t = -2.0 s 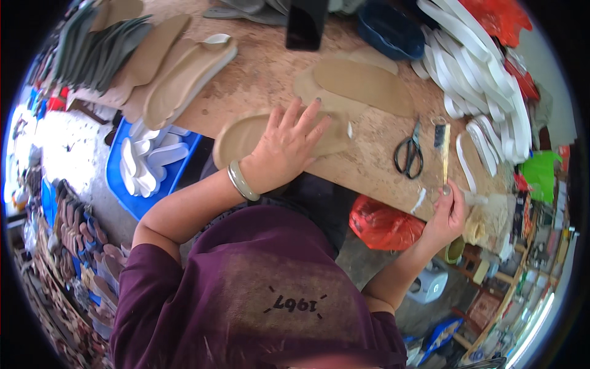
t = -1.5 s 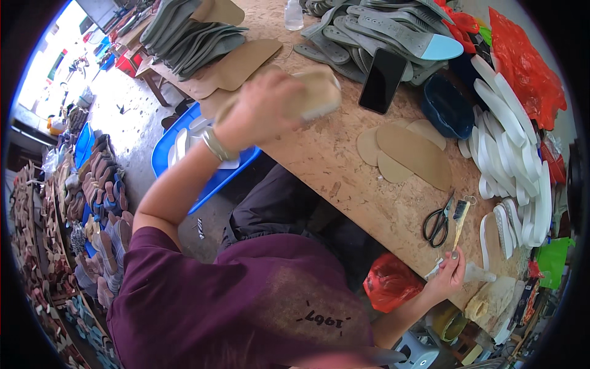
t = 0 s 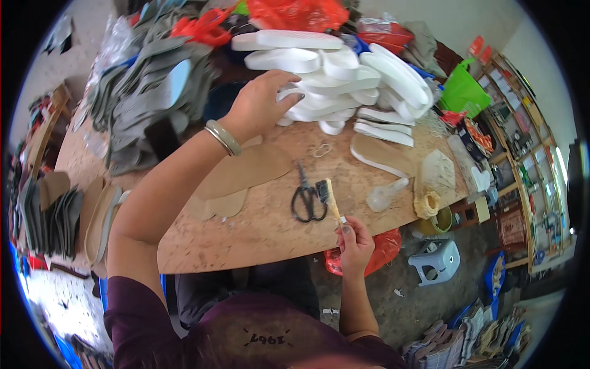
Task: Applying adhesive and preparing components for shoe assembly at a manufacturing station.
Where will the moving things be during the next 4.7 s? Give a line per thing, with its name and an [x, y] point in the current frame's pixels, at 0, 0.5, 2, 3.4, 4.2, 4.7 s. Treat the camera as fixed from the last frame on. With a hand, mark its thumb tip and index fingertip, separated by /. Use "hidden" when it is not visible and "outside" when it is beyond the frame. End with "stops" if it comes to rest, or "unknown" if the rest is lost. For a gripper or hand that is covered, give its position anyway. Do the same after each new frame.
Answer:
wooden glue brush: [331, 203] [438, 187] [438, 77] [280, 202] [329, 200] [311, 203]
white shoe sole: hidden hidden [400, 85] [206, 265] [210, 266] [209, 251]
left hand: [298, 99]/[297, 82] [366, 113]/[375, 102] [394, 98]/[402, 91] [238, 295]/[188, 233] [249, 283]/[233, 253] [232, 266]/[230, 252]
right hand: [348, 225]/[348, 216] [418, 212]/[427, 198] [418, 76]/[420, 78] [273, 232]/[275, 226] [320, 229]/[318, 215] [303, 231]/[302, 214]

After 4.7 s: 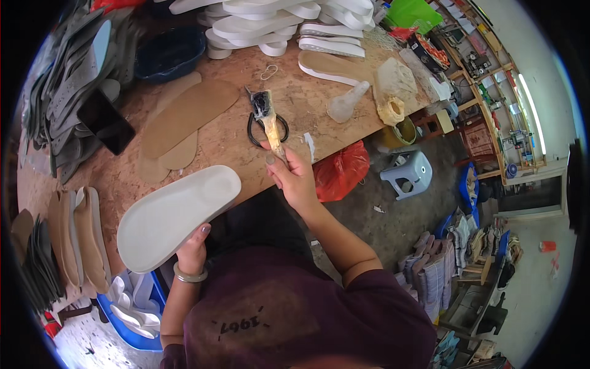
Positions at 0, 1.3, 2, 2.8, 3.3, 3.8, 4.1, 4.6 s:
wooden glue brush: [269, 127] [322, 99] [290, 93] [237, 159] [232, 163] [223, 193] [206, 199] [208, 219]
white shoe sole: [177, 218] [196, 193] [154, 216] [131, 244] [150, 193] [156, 181] [150, 180] [132, 186]
left hand: [206, 224]/[200, 210] [233, 205]/[221, 186] [197, 223]/[181, 202] [169, 258]/[114, 212] [119, 206]/[155, 168] [126, 186]/[160, 151] [123, 190]/[153, 156] [117, 201]/[141, 164]
right hand: [269, 159]/[262, 142] [329, 112]/[318, 104] [308, 118]/[307, 105] [268, 171]/[263, 159] [267, 176]/[259, 163] [260, 192]/[248, 187] [240, 195]/[231, 193] [239, 221]/[233, 211]

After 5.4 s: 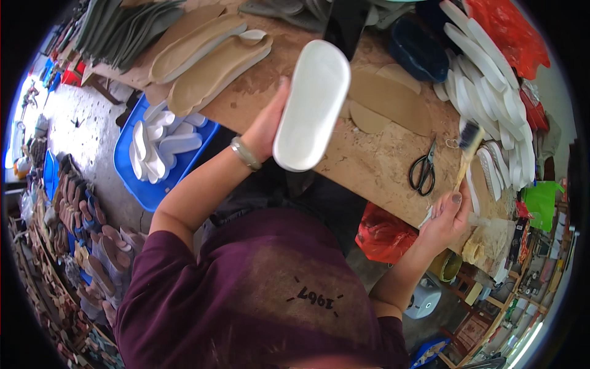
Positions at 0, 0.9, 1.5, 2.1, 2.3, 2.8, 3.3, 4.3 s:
wooden glue brush: [466, 159] [554, 176] [545, 175] [560, 216] [547, 199] [447, 179] [414, 184] [395, 172]
white shoe sole: [312, 105] [276, 95] stops
white shoe sole: hidden [519, 144] [516, 134] [564, 155] [491, 131] [346, 164] stops
left hand: [282, 79]/[326, 92] [331, 176]/[342, 159] [340, 174]/[347, 163] [340, 169]/[351, 146] [361, 139]/[355, 98] [313, 160]/[318, 144] [311, 161]/[314, 143] [308, 160]/[311, 144]
right hand: [447, 191]/[460, 177] [539, 169]/[536, 169] [530, 161]/[527, 164] [556, 193]/[554, 192] [524, 185]/[522, 181] [428, 198]/[431, 185] [418, 208]/[421, 198] [406, 196]/[406, 186]

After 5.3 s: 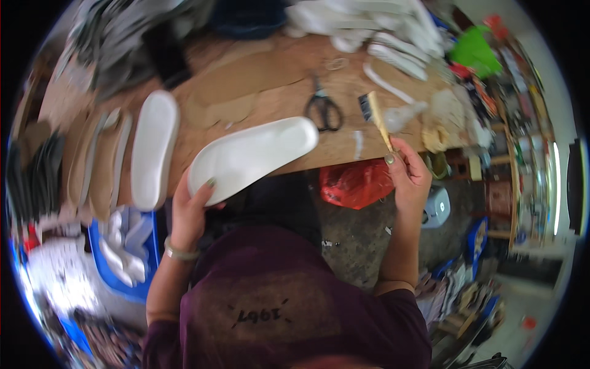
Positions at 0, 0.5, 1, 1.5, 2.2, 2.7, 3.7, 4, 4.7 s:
wooden glue brush: [379, 121] [461, 147] [451, 134] [456, 134] [456, 134] hidden hidden hidden hidden
white shoe sole: [252, 157] [248, 136] [243, 137] [241, 138] [246, 137] [243, 138] [242, 134] [210, 69] [325, 62]
translucent plastic bottle top: [403, 116] [403, 116] [403, 116] [403, 116] [494, 157] [450, 133] stops
left hand: [210, 184]/[208, 162] [200, 154]/[195, 137] [183, 147]/[183, 136] [182, 150]/[184, 138] [185, 146]/[185, 133] [182, 148]/[181, 136] [178, 158]/[183, 142] [152, 110]/[160, 94] [238, 88]/[235, 80]
right hand: [390, 154]/[391, 139] [468, 154]/[467, 159] [457, 131]/[460, 133] [463, 96]/[466, 95] [505, 164]/[510, 169] [462, 124]/[467, 122] [346, 91]/[342, 74] [256, 97]/[242, 84] [255, 101]/[247, 94]

